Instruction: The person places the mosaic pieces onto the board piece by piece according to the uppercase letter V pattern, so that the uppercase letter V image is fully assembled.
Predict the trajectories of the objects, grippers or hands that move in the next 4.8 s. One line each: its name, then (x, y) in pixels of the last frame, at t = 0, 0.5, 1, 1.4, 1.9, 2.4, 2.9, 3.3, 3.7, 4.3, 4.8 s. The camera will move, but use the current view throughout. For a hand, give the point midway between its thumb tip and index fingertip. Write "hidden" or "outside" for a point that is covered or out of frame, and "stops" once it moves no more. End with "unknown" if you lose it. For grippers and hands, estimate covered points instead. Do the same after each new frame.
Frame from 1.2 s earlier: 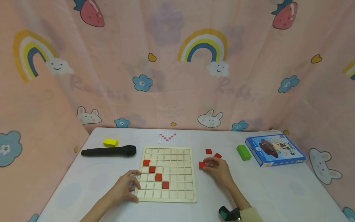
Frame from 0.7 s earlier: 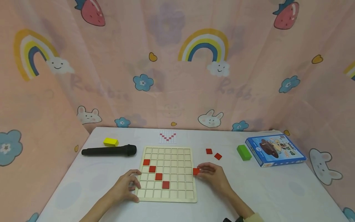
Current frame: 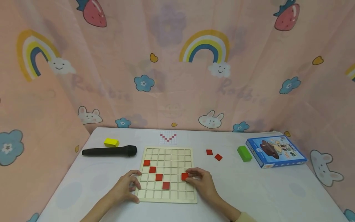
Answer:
red square mosaic tile: (185, 177) (178, 178) (174, 178) stops
red square mosaic tile: (219, 157) (219, 157) (219, 157) (219, 157) (219, 157) (219, 157) (220, 158) (216, 161) (210, 165) (197, 170) (189, 171)
right hand: (190, 174) (184, 176) (182, 175) (191, 171) (218, 161) (225, 155) (226, 156) (223, 160) (217, 163) (203, 168) (195, 169)

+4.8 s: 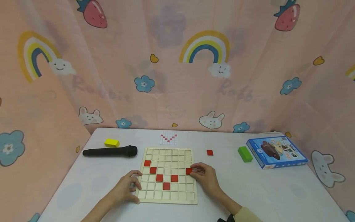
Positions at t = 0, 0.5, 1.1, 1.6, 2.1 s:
red square mosaic tile: (189, 171) (186, 171) (182, 171) stops
right hand: (196, 169) (192, 170) (189, 170) (193, 168) (216, 155)

